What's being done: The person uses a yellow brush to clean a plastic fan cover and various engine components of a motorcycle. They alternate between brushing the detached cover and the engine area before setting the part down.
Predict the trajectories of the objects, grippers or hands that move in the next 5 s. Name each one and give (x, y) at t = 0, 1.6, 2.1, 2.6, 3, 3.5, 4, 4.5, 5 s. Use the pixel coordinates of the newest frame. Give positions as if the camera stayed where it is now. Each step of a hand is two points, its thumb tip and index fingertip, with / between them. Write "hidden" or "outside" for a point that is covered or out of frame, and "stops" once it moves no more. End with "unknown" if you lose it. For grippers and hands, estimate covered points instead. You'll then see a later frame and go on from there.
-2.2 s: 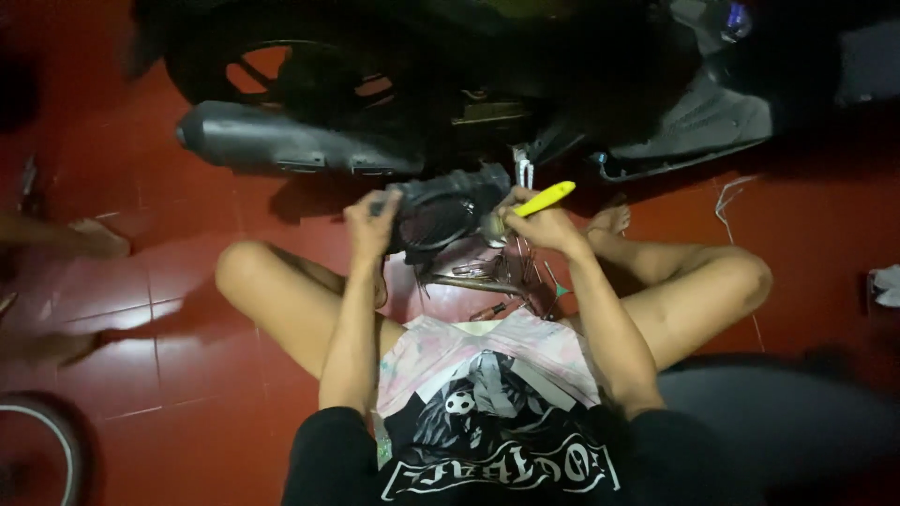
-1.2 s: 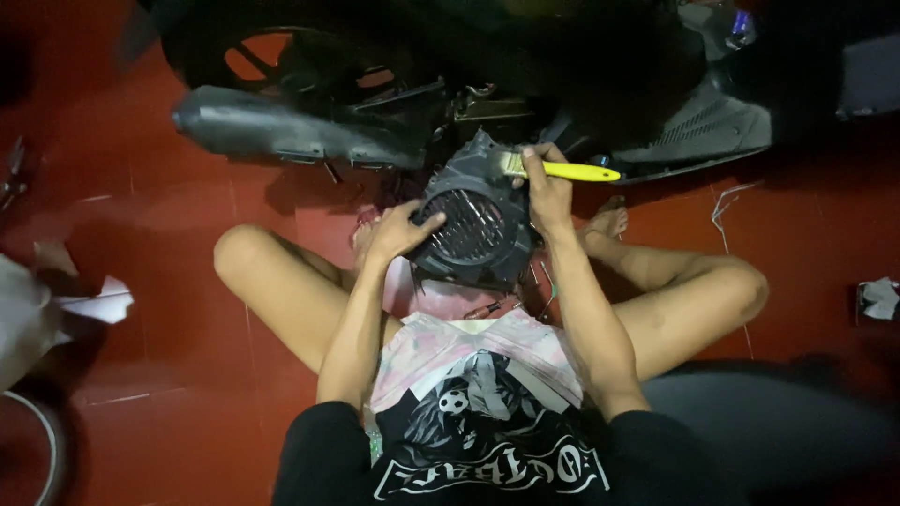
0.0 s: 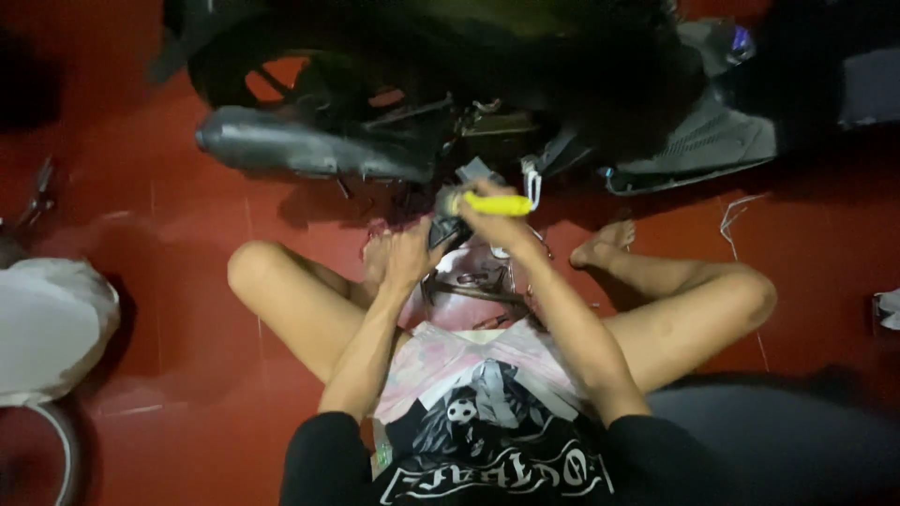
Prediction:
yellow-handled brush: (487, 204) (535, 154) (554, 171) (553, 180) (508, 223) (501, 228) (513, 220) (494, 245) (488, 247)
dark gray plastic fan cover: (453, 218) (465, 207) (450, 223) (437, 212) (418, 186) (416, 171) stops
left hand: (447, 249)/(428, 240) (445, 250)/(428, 238) (418, 210)/(415, 222) (395, 197)/(397, 203) (380, 188)/(389, 199) (379, 188)/(380, 189) (389, 184)/(384, 181) (389, 181)/(379, 180) (386, 177)/(377, 179)
right hand: (455, 204)/(463, 196) (529, 148)/(527, 148) (522, 152)/(522, 136) (521, 167)/(521, 158) (478, 206)/(478, 205) (480, 208)/(481, 208) (484, 210)/(484, 210) (495, 214)/(495, 200) (454, 256)/(458, 254)

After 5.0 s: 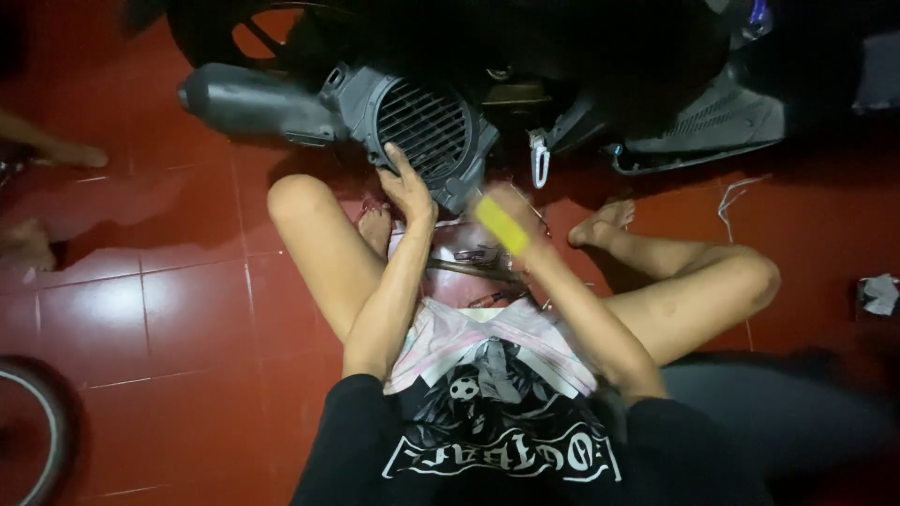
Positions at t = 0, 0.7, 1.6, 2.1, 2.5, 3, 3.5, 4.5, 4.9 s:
yellow-handled brush: (495, 219) (492, 234) (476, 251) (479, 257) (499, 215) (528, 172) (529, 159) (549, 142) (543, 152)
dark gray plastic fan cover: (420, 129) (432, 125) (427, 128) (428, 126) (439, 130) (429, 131) stops
left hand: (390, 141)/(378, 142) (404, 135)/(398, 136) (396, 139)/(387, 140) (403, 132)/(387, 136) (409, 131)/(402, 134) (393, 124)/(404, 137) stops
right hand: (459, 228)/(463, 226) (483, 224)/(482, 212) (478, 231)/(476, 224) (472, 239)/(477, 239) (471, 210)/(478, 200) (498, 161)/(507, 160) (499, 159)/(509, 156) (513, 149)/(518, 143) (502, 158)/(511, 157)

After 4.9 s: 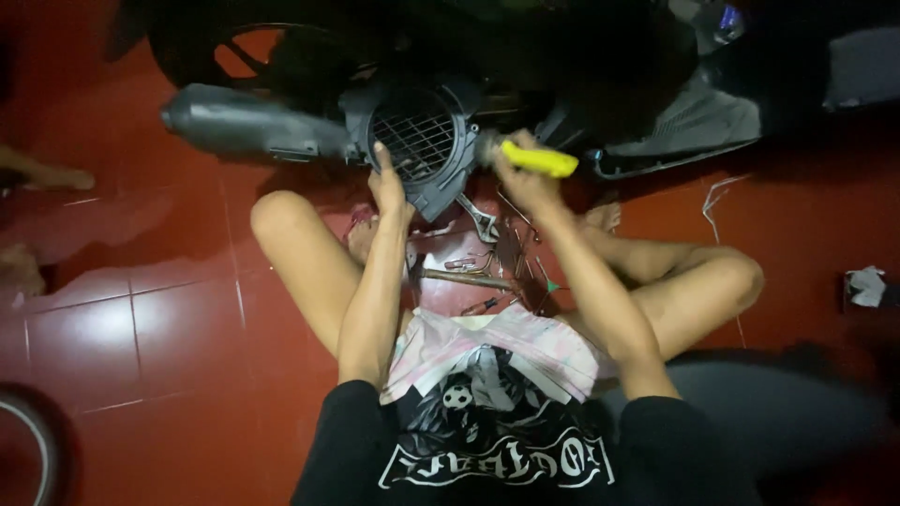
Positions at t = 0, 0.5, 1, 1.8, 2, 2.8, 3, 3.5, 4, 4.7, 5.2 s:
yellow-handled brush: (527, 157) (484, 202) (516, 179) (501, 190) (520, 185) (509, 213) (518, 196) (541, 167) (564, 163) (527, 183) (485, 209)
dark gray plastic fan cover: (415, 139) (417, 139) (415, 133) (418, 139) (410, 137) (420, 156) (414, 153) (420, 151) (414, 149) (430, 159) (424, 157)
left hand: (380, 136)/(394, 150) (382, 132)/(395, 146) (380, 137)/(393, 148) (382, 135)/(394, 149) (372, 137)/(386, 152) (372, 147)/(387, 158) (368, 147)/(378, 152) (366, 159)/(380, 162) (366, 159)/(379, 162) (378, 162)/(393, 170) (377, 164)/(383, 168)
right hand: (488, 165)/(496, 164) (479, 174)/(485, 172) (494, 170)/(505, 171) (480, 185)/(484, 179) (494, 188)/(502, 180) (480, 220)/(488, 216) (484, 196)/(488, 193) (507, 166)/(506, 176) (535, 151)/(531, 162) (487, 179)/(489, 163) (475, 209)/(479, 196)

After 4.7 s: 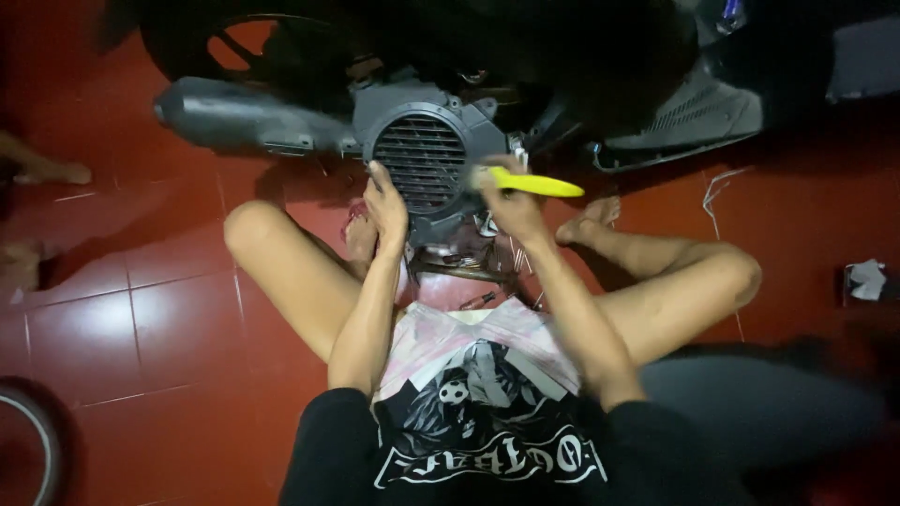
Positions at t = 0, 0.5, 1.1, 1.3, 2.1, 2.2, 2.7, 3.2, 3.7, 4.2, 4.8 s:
yellow-handled brush: (523, 183) (480, 209) (579, 147) (555, 194) (508, 199) (521, 196) (535, 173) (549, 149) (528, 175) (509, 176) (535, 145)
dark gray plastic fan cover: (425, 159) (419, 157) (438, 181) (439, 181) (434, 186) (433, 181) (439, 182) stops
left hand: (372, 162)/(388, 170) (371, 164)/(378, 168) (386, 174)/(391, 175) (388, 174)/(398, 180) (385, 188)/(388, 183) (387, 187)/(388, 179) (394, 179)/(390, 170) stops
right hand: (482, 179)/(484, 163) (471, 209)/(475, 196) (529, 147)/(534, 134) (518, 180)/(523, 168) (501, 160)/(509, 156) (504, 159)/(513, 154) (496, 173)/(498, 159) (510, 172)/(514, 154) (532, 178)/(521, 161) (516, 179)/(507, 164) (507, 161)/(512, 156)

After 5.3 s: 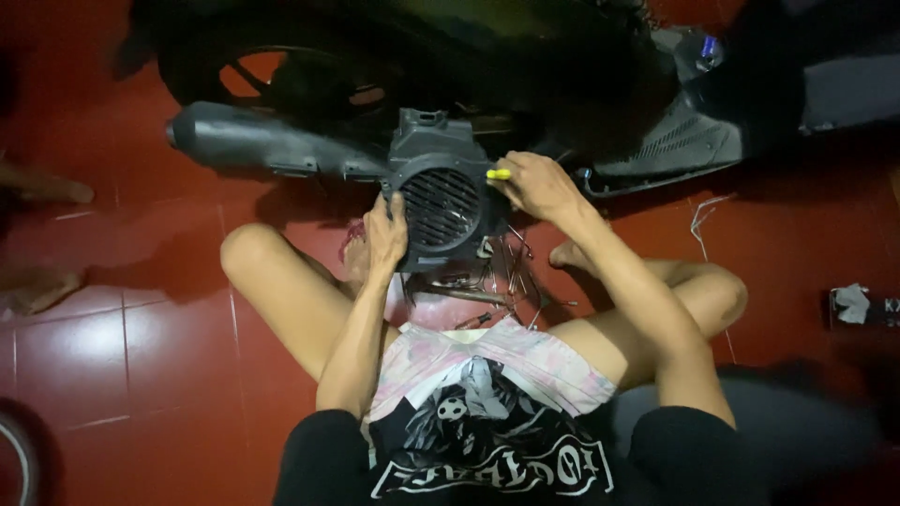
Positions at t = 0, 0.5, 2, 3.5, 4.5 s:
yellow-handled brush: (499, 174) (521, 170) (502, 186) (535, 175) (530, 182)

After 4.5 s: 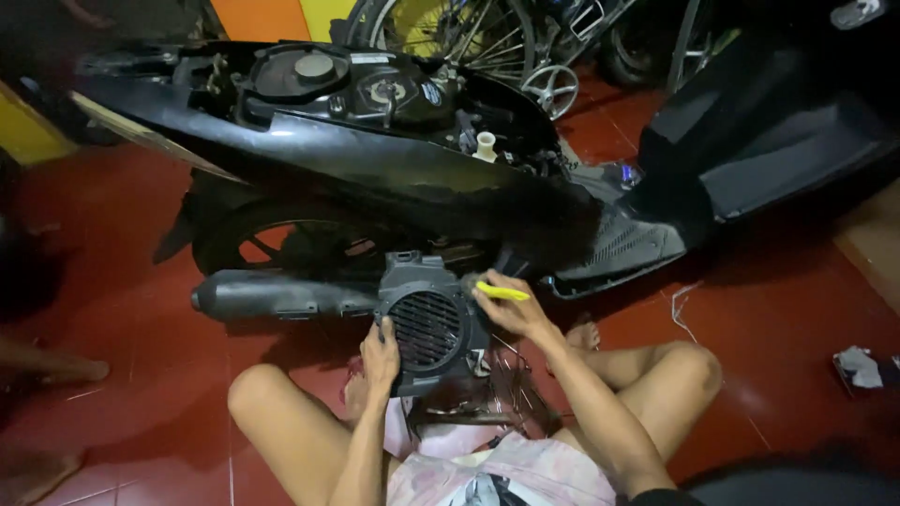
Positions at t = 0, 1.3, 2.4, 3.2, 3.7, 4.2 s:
yellow-handled brush: (496, 291) (437, 334) (436, 324) (450, 311) (460, 305) (431, 345)
left hand: (385, 318)/(390, 320) (398, 308)/(395, 311) (391, 310)/(381, 318) (404, 313)/(400, 324) stops
right hand: (475, 295)/(477, 285) (435, 325)/(437, 315) (434, 326)/(428, 303) (429, 313)/(433, 299) (446, 304)/(452, 295) (424, 345)/(425, 338)

